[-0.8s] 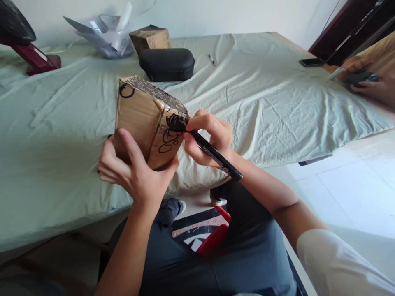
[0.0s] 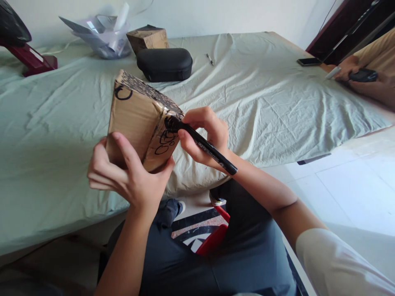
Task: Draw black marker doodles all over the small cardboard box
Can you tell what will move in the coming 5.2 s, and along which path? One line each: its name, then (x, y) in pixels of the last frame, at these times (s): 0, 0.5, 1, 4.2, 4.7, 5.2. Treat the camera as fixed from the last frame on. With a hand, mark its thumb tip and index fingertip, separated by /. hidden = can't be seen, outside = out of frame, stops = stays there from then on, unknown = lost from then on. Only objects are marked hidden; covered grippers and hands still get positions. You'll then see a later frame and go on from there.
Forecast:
small cardboard box with black doodles: (144, 120) (141, 121) (173, 146) (185, 141) (186, 141) (183, 144)
black marker: (204, 146) (207, 147) (235, 130) (221, 115) (221, 115) (226, 108)
left hand: (176, 160)/(116, 132) (173, 159)/(111, 129) (170, 165)/(142, 128) unknown
right hand: (183, 133)/(181, 129) (178, 139)/(181, 132) (217, 114)/(212, 110) (193, 99)/(186, 96) (191, 99)/(186, 93) (202, 92)/(196, 80)

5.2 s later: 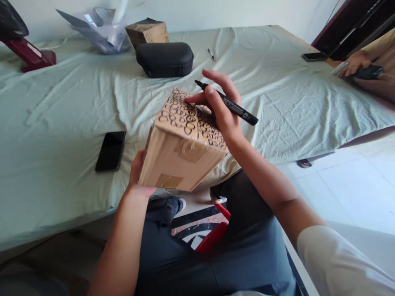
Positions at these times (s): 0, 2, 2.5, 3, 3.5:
small cardboard box with black doodles: (183, 141) (169, 112) (162, 120) stops
black marker: (228, 103) (221, 111) (223, 115) stops
left hand: (150, 141)/(154, 153) (162, 163)/(151, 152) unknown
right hand: (203, 85)/(197, 73) (198, 96)/(197, 102) (194, 101)/(191, 93) (192, 96)/(191, 91) (193, 97)/(192, 91)

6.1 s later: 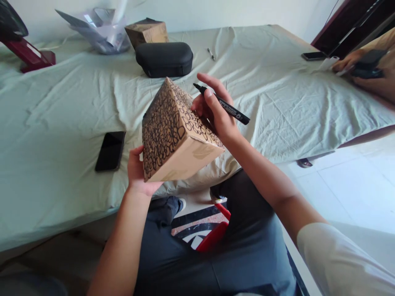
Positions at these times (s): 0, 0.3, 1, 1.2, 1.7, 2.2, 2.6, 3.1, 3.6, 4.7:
small cardboard box with black doodles: (178, 133) (171, 128) (166, 126) (165, 130) (165, 149) (172, 152) (170, 148) (174, 146) (176, 147) (178, 147)
black marker: (223, 104) (221, 107) (215, 113) (215, 114) (212, 119) (212, 118) (239, 128) (225, 152) (224, 155) (215, 154)
left hand: (145, 144)/(160, 139) (144, 152)/(153, 143) unknown
right hand: (205, 87)/(195, 76) (202, 90)/(191, 79) (187, 103)/(191, 113) (188, 104)/(190, 112) (188, 111)/(183, 115) (187, 107)/(189, 112) (201, 114)/(216, 114) (184, 140)/(187, 141) (186, 138)/(188, 139) (180, 139)/(178, 140)

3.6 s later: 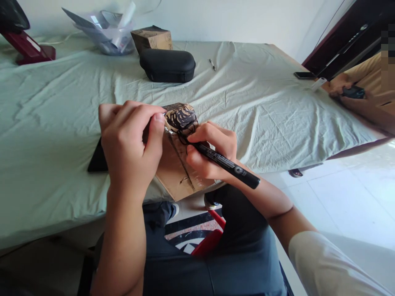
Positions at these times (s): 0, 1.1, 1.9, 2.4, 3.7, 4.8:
small cardboard box with black doodles: (177, 152) (179, 153) (177, 151) (162, 156) (142, 146) (141, 147)
black marker: (223, 163) (216, 162) (233, 146) (215, 120) hidden (207, 133)
black marker cap: (195, 127) (195, 127) (195, 127) (195, 127) (192, 128) (206, 121)
left hand: (159, 116)/(168, 119) (163, 117)/(173, 119) (152, 115)/(163, 119) (126, 124)/(131, 127) (129, 123)/(112, 124) (123, 124)/(109, 122)
right hand: (187, 145)/(190, 146) (182, 145)/(181, 147) (197, 132)/(198, 133) (197, 110)/(195, 109) (190, 132)/(194, 126) (204, 107)/(203, 123)

